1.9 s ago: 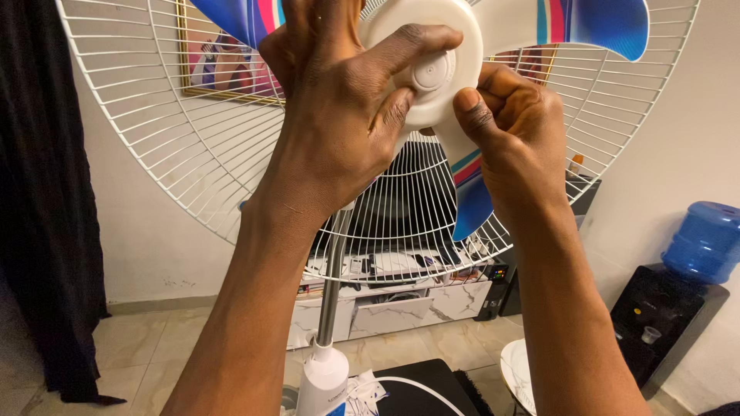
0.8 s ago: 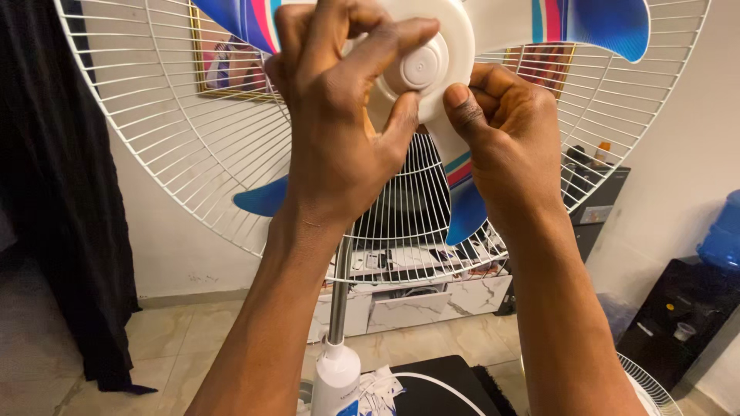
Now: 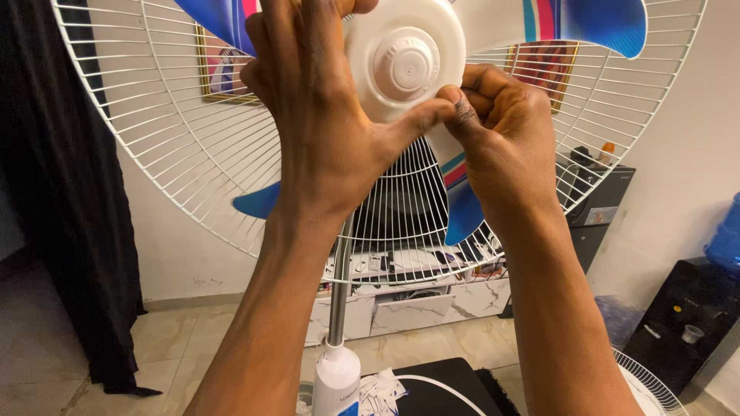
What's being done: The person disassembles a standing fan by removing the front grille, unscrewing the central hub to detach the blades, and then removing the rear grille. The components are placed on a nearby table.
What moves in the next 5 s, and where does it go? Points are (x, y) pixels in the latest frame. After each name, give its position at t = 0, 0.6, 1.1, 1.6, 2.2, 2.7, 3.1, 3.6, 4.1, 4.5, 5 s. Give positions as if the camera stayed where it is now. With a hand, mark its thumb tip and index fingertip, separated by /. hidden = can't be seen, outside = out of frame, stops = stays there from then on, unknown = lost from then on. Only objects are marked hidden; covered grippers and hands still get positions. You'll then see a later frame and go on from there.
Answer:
white five-blade fan propeller with blue tips: (405, 60) (402, 56) (404, 58) (409, 64) (412, 61) (413, 65) (416, 65) (418, 66) (417, 66) (416, 67) (422, 70)
small round white blade cap: (408, 66) (406, 66) (408, 67) (410, 75) (414, 74) (417, 78) (423, 80) (426, 74) (431, 79) (404, 98) (408, 185)
left hand: (443, 103)/(362, 5) (446, 98)/(397, 37) (448, 92)/(381, 10) (462, 94)/(395, 32) (455, 98)/(403, 40) (431, 105)/(449, 56) (467, 144)/(455, 79) (462, 96)/(420, 36) (434, 95)/(460, 47) (455, 94)/(424, 40) (450, 173)/(419, 140)
right hand: (432, 92)/(431, 80) (432, 89)/(427, 79) (437, 91)/(432, 75) (439, 99)/(434, 86) (441, 96)/(440, 86) (449, 96)/(443, 84) (450, 96)/(446, 87) (453, 99)/(449, 82) (452, 98)/(448, 85) (455, 99)/(449, 85) (461, 101)/(453, 84)

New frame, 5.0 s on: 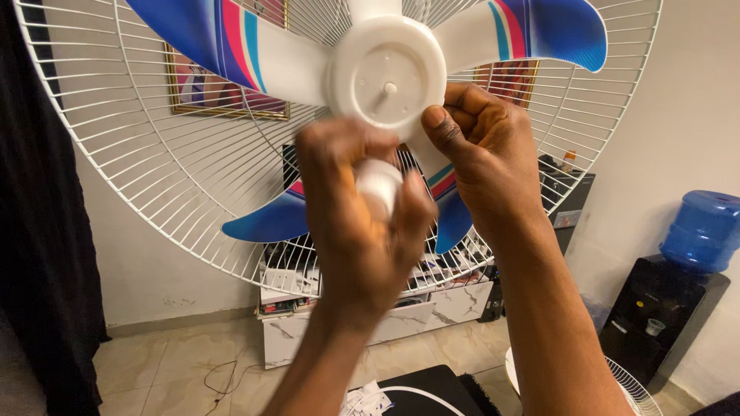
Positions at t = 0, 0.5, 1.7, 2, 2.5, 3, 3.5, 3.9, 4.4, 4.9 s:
white five-blade fan propeller with blue tips: (387, 81) (397, 87) (553, 168) (670, 210) outside outside (712, 348) (642, 329) (598, 333) (578, 367)
small round white blade cap: (377, 188) (382, 277) (384, 345) (460, 371) outside (625, 399) (611, 316) (593, 301) (579, 300) (564, 322)
left hand: (416, 176)/(384, 145) (410, 258)/(412, 253) (378, 309)/(394, 292) (450, 343)/(473, 311) outside/(592, 404) (614, 376)/(613, 351) (605, 295)/(605, 286) (582, 281)/(586, 280) (563, 284)/(571, 284) (545, 306)/(560, 309)
right hand: (424, 110)/(417, 95) (425, 114)/(420, 99) (598, 235)/(576, 208) outside/(729, 274) outside outside outside (687, 332)/(671, 326) (632, 335)/(617, 329) (604, 372)/(592, 366)

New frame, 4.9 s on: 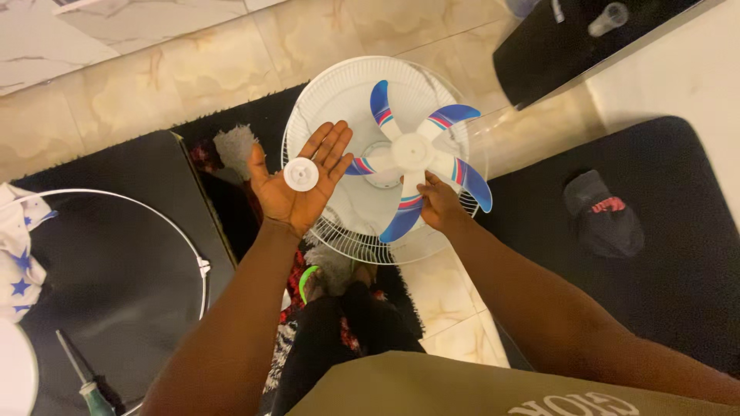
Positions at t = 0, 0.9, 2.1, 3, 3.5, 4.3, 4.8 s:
white five-blade fan propeller with blue tips: (413, 153) (397, 168) outside outside outside outside hidden
small round white blade cap: (301, 174) (268, 193) outside outside outside outside outside
left hand: (251, 141)/(332, 124) (201, 173)/(289, 130) outside outside outside outside unknown
right hand: (419, 187)/(414, 170) (410, 154)/(407, 151) outside outside outside outside unknown

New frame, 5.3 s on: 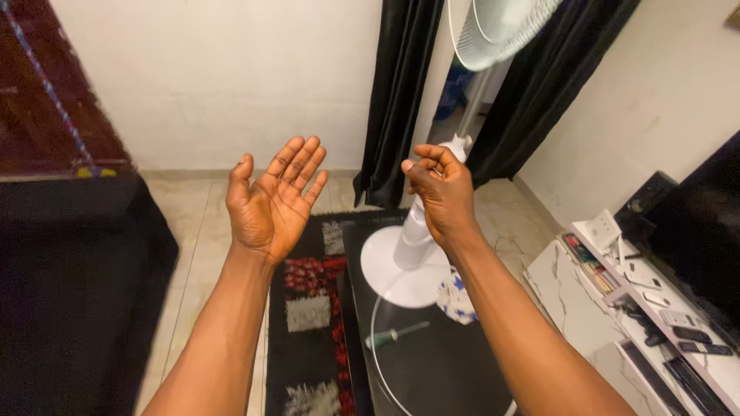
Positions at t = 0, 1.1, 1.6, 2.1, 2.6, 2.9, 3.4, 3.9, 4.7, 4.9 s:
left hand: (246, 153)/(302, 138) outside outside outside outside outside outside outside outside outside
right hand: (408, 166)/(418, 151) outside outside outside outside outside outside outside outside outside

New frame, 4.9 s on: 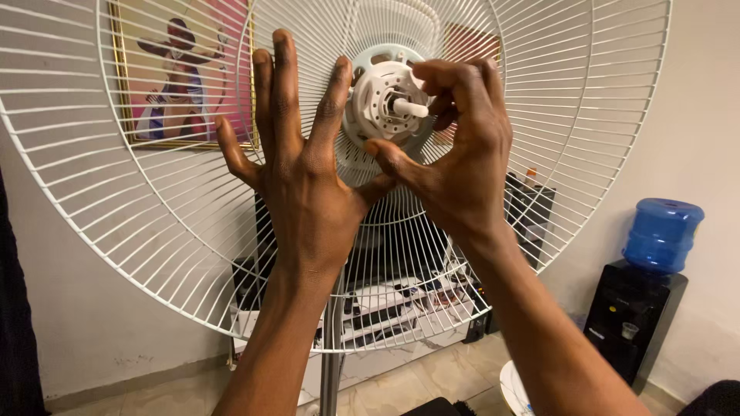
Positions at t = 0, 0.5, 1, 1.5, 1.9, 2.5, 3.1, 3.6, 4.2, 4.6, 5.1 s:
white plastic grille lock nut: (390, 102) (389, 102) (386, 95) (387, 88) (401, 93) (414, 96) (397, 101) (396, 103) (394, 98) (394, 101) (380, 101)
left hand: (424, 168)/(346, 65) (413, 178)/(345, 69) (420, 169)/(339, 67) (377, 185)/(295, 89) (298, 190)/(162, 155) (253, 256)/(239, 242) (257, 255)/(255, 243) (253, 255)/(253, 247) (250, 255)/(252, 249) (252, 261)/(250, 252) (247, 269)/(238, 254)
right hand: (377, 140)/(412, 77) (397, 131)/(384, 74) (361, 128)/(409, 80) (361, 132)/(406, 72) (378, 126)/(415, 82) (391, 132)/(431, 88) (403, 135)/(402, 83) (364, 126)/(421, 104) (354, 125)/(430, 103) (402, 159)/(436, 87) (377, 143)/(397, 95)

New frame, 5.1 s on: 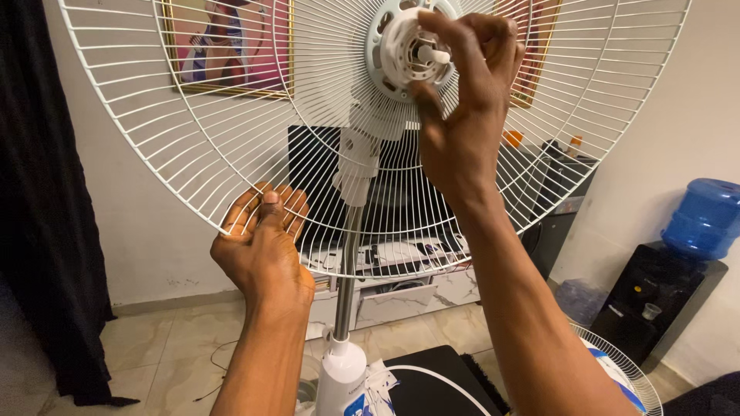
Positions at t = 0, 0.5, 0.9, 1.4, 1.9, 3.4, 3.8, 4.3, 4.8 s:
left hand: (275, 197)/(267, 184) (275, 194)/(270, 184) (273, 195)/(269, 184) (273, 200)/(268, 189) (274, 202)/(267, 188) (269, 203)/(263, 192) (262, 204)/(258, 193) (259, 207)/(247, 195) (259, 203)/(249, 191)
right hand: (409, 85)/(436, 31) (389, 65)/(446, 43) (394, 76)/(472, 40) (439, 100)/(456, 24) (429, 109)/(472, 32) (438, 99)/(447, 12) (379, 66)/(444, 41) (385, 77)/(438, 45) (360, 74)/(442, 36)

